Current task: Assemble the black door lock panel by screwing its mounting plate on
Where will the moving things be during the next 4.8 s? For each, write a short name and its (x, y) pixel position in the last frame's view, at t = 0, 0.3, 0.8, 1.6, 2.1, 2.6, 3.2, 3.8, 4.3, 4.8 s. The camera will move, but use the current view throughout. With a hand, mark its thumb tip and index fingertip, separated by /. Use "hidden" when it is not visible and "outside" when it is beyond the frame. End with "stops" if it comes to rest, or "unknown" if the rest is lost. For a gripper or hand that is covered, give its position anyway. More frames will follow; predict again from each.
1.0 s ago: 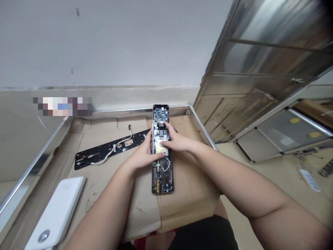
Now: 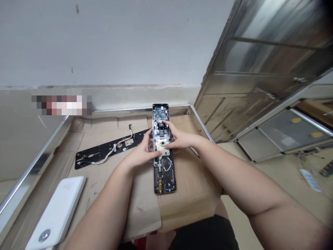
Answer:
white wrapped connector cable: (114, 147) (114, 147) (114, 147) (124, 128) (147, 139) (147, 144) (200, 150) (196, 151) (188, 157) (170, 158)
left hand: (162, 152)/(153, 129) (162, 151)/(153, 128) (157, 146)/(151, 129) (125, 132)/(128, 128) (146, 139)/(150, 137) (142, 144)/(149, 129) (152, 137)/(148, 132) (168, 146)/(160, 134) (170, 149)/(161, 136) (172, 152)/(161, 138)
right hand: (166, 149)/(163, 120) (166, 148)/(162, 121) (166, 148)/(164, 119) (168, 131)/(168, 113) (163, 130)/(155, 124) (171, 119)/(167, 119) (172, 120)/(170, 118) (169, 122)/(169, 121) (171, 124)/(170, 123) (170, 125)/(169, 125)

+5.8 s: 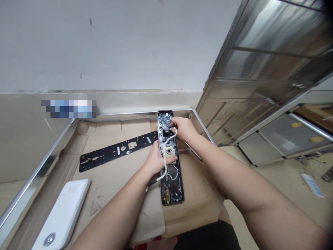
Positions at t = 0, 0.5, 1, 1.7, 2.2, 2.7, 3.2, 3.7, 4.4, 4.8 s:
white wrapped connector cable: (165, 166) (165, 166) (164, 166) (164, 166) (163, 166) (163, 166) (163, 166) (154, 121) (169, 112) (172, 112)
right hand: (174, 129)/(172, 129) (173, 129)/(172, 130) (173, 129)/(172, 129) (175, 129)/(173, 128) (175, 128)/(172, 129) (176, 130)/(172, 129) (173, 145)/(173, 144) (171, 136)/(173, 135) stops

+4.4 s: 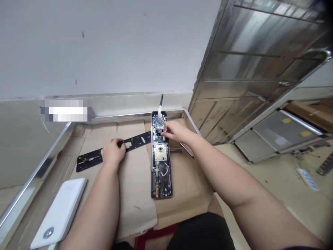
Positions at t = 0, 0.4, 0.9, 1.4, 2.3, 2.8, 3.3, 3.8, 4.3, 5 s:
black perforated mounting plate: (120, 147) (120, 147) (120, 148) (119, 150) (117, 149) (111, 138) (126, 145) (136, 147) (154, 150) (162, 149)
white wrapped connector cable: (160, 113) (164, 113) (165, 113) (164, 113) (155, 119) (155, 118) (145, 132) (145, 140) (144, 131) (149, 158)
left hand: (123, 144)/(123, 141) (127, 146)/(127, 146) (125, 145)/(123, 143) (128, 152)/(120, 138) (123, 154)/(118, 146) (121, 141)/(110, 125) (118, 138)/(129, 129) (120, 142)/(132, 131) (155, 152)/(143, 130) (160, 144)/(152, 130)
right hand: (162, 134)/(165, 133) (163, 134)/(165, 134) (163, 135)/(165, 133) (163, 135)/(165, 133) (161, 135)/(165, 135) (161, 135)/(164, 136) (159, 138)/(165, 139) (160, 139)/(164, 140) (159, 136)/(163, 137) (165, 128)/(163, 120)

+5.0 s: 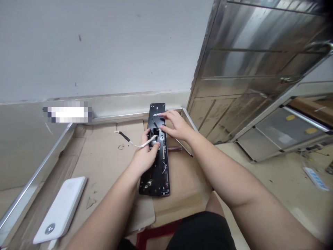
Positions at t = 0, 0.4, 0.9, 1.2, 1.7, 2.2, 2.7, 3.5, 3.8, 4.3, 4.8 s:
black door lock panel body: (164, 154) (164, 154) (164, 154) (164, 154) (164, 154) (164, 154) (164, 154) (158, 151) (157, 153) (158, 160) (157, 162)
black perforated mounting plate: (156, 147) (158, 149) (159, 151) (159, 150) (160, 150) (159, 150) (158, 150) (158, 150) (157, 152) (158, 160) (157, 161)
left hand: (157, 143)/(149, 129) (160, 145)/(154, 131) (161, 145)/(157, 133) (158, 141)/(160, 139) (159, 142)/(161, 140) (157, 142)/(158, 140) (158, 141)/(156, 135) (157, 141)/(153, 134) (156, 143)/(155, 135) (156, 150)/(156, 138) (124, 148)/(123, 143)
right hand: (162, 127)/(160, 119) (159, 128)/(157, 128) (159, 129)/(157, 128) (159, 129)/(157, 129) (158, 130)/(155, 131) (160, 131)/(158, 131) (158, 132)/(157, 130) (159, 132)/(157, 130) (162, 128)/(162, 114) (160, 131)/(159, 117) (169, 136)/(170, 128)

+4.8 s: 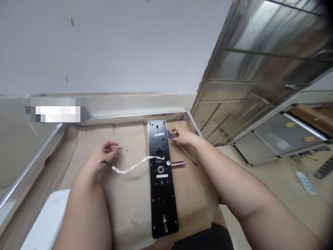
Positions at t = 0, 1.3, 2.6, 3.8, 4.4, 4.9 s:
purple-handled screwdriver: (178, 143) (183, 116) (176, 122) (189, 114) (152, 91) (147, 94)
small screw: hidden (149, 144) (151, 144) (153, 138) (146, 122) (145, 121)
left hand: (123, 153)/(122, 147) (149, 148)/(147, 145) (148, 149)/(150, 145) (157, 149)/(148, 133) stops
right hand: (172, 140)/(172, 131) (189, 109)/(211, 92) (183, 124)/(212, 90) (193, 115)/(234, 86) (161, 90)/(183, 46) (158, 95)/(178, 54)

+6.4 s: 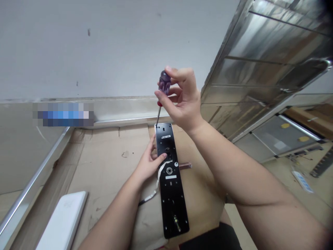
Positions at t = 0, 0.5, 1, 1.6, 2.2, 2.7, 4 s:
right hand: (159, 94)/(165, 68) (166, 85)/(166, 65) (173, 50)/(157, 75) (175, 41)/(153, 73) (178, 43)/(155, 71) (174, 45)/(155, 72) (154, 75)/(159, 64)

